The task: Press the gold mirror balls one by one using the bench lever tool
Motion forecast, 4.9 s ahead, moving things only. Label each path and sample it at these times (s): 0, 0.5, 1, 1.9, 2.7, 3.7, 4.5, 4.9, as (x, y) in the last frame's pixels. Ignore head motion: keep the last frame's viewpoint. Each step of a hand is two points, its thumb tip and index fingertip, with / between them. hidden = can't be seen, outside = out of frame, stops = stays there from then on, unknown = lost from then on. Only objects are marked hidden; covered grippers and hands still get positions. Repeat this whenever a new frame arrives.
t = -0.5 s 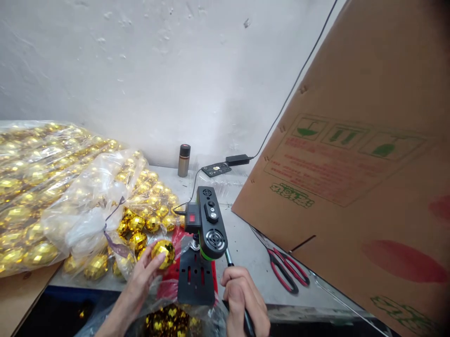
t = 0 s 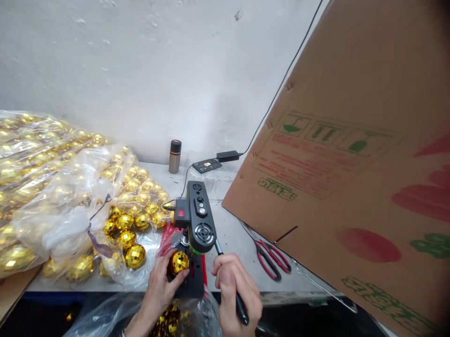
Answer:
black-handled press lever: (240, 307) (237, 311) (222, 294) (224, 308) (238, 301) (237, 307) (241, 301) (240, 306)
gold mirror ball: (179, 263) (188, 265) (188, 263) (187, 264) (182, 290) hidden hidden hidden
gold mirror ball: (135, 256) (135, 256) (135, 256) (135, 256) (135, 256) (149, 240) (183, 260) (185, 263)
left hand: (183, 267)/(176, 249) (191, 275)/(188, 258) (192, 274)/(189, 259) (191, 271)/(188, 252) (187, 295)/(178, 261) (147, 235)/(151, 230) (186, 265)/(180, 248) (190, 268)/(187, 251)
right hand: (224, 268)/(215, 290) (224, 272)/(212, 294) (222, 284)/(206, 300) (223, 285)/(208, 298) (225, 262)/(215, 286) (225, 269)/(213, 292) (226, 263)/(215, 287) (228, 268)/(216, 290)

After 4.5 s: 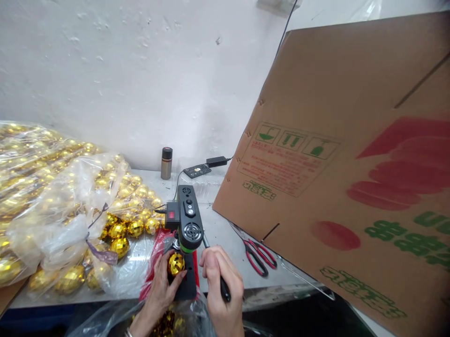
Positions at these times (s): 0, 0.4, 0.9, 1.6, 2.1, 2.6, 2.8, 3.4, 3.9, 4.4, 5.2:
black-handled press lever: (224, 287) (223, 291) (218, 298) (211, 292) (212, 296) (203, 300) (211, 305) (218, 298) (222, 296) (226, 286) (225, 292)
gold mirror ball: (152, 227) (152, 227) (152, 227) (152, 227) (152, 227) (152, 227) (152, 227) (151, 226) (152, 237) (173, 264) (177, 268)
left hand: (179, 268)/(172, 253) (182, 271)/(179, 254) (187, 274)/(182, 260) (185, 275)/(182, 262) (185, 274)/(182, 262) (185, 272)/(183, 257) (185, 270)/(183, 254) (150, 236)/(153, 232) (158, 232)/(152, 227) (178, 272)/(175, 252) (179, 278)/(179, 257)
right hand: (212, 256)/(202, 278) (213, 260)/(203, 280) (211, 270)/(199, 291) (211, 279)/(194, 292) (210, 278)/(196, 290) (205, 283)/(193, 293) (210, 273)/(198, 289) (210, 267)/(200, 291) (212, 261)/(202, 286) (213, 252)/(205, 276) (215, 258)/(203, 281)

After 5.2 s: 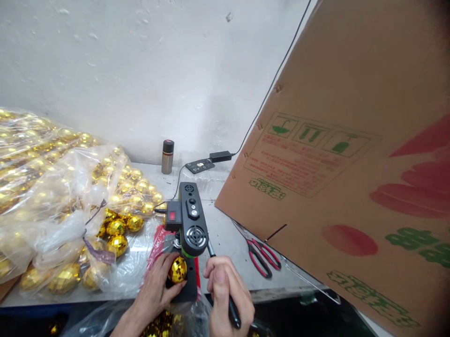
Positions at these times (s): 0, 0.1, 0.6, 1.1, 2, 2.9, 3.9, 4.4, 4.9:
black-handled press lever: (232, 310) (233, 311) (229, 312) (217, 302) (216, 305) (224, 313) (233, 304) (232, 312) (216, 308)
gold mirror ball: (177, 270) (178, 268) (180, 268) (181, 268) (180, 268) (151, 326) hidden hidden hidden
gold mirror ball: (135, 223) (135, 223) (135, 223) (135, 223) (135, 223) (132, 225) (175, 264) (180, 268) (181, 268)
left hand: (179, 277)/(179, 256) (180, 275)/(180, 255) (184, 276)/(183, 258) (184, 277)/(183, 259) (184, 276)/(183, 259) (133, 237)/(137, 232) (178, 270)/(173, 252) (184, 275)/(179, 257) (183, 276)/(178, 259)
right hand: (221, 267)/(207, 294) (220, 268)/(207, 294) (219, 271)/(205, 296) (215, 287)/(197, 301) (215, 289)/(197, 301) (215, 276)/(201, 304) (219, 261)/(210, 290) (219, 270)/(207, 296) (215, 286)/(198, 302)

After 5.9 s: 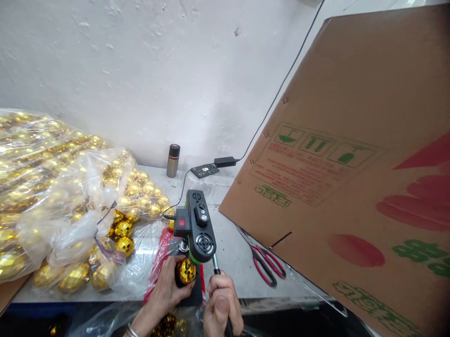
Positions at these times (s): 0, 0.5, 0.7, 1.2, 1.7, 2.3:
black-handled press lever: (224, 313) (214, 313) (214, 315) (232, 317) (233, 319) (243, 311)
gold mirror ball: (186, 271) (185, 273) (185, 274) (161, 334) hidden hidden
gold mirror ball: (125, 246) (125, 246) (125, 246) (125, 246) (136, 242) (168, 262)
left hand: (187, 280)/(183, 261) (187, 279)/(184, 261) (187, 278)/(184, 259) (157, 281)/(155, 260) (138, 248)/(140, 233) (169, 252)/(170, 254)
right hand: (222, 293)/(206, 307) (217, 294)/(202, 307) (217, 295)/(204, 308) (225, 280)/(212, 309) (225, 280)/(212, 308) (229, 268)/(217, 296)

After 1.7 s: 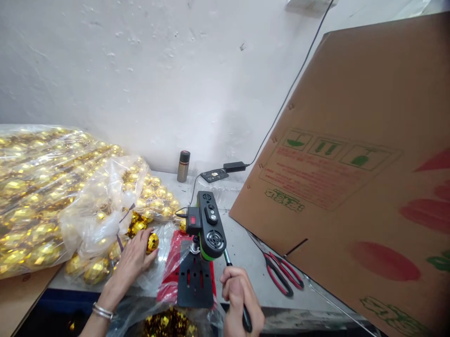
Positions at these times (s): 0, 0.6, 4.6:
black-handled press lever: (244, 315) (253, 305) (250, 314)
gold mirror ball: (150, 242) (180, 262) hidden
gold mirror ball: (139, 228) (139, 228) (196, 272)
left hand: (152, 248)/(154, 234) (181, 253)/(181, 255) (199, 281)/(195, 261)
right hand: (236, 277)/(223, 303) (238, 266)/(227, 291) (231, 311)/(229, 297)

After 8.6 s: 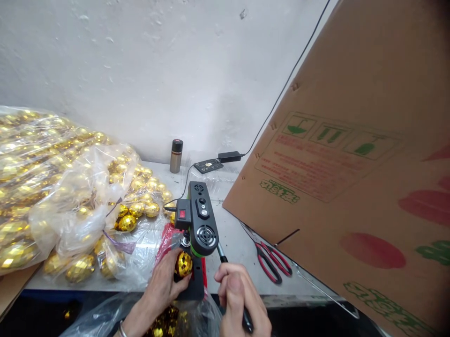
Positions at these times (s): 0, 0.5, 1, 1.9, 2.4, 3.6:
black-handled press lever: (243, 315) (234, 304) (230, 306) (224, 309) (242, 310) (245, 303)
gold mirror ball: (173, 218) (173, 218) (173, 218) (173, 218) (173, 218) (159, 247)
left hand: (186, 273)/(184, 250) (188, 277)/(190, 257) (188, 278)/(190, 259) (190, 277)/(191, 258) (187, 281)/(189, 256) (161, 240)/(162, 239)

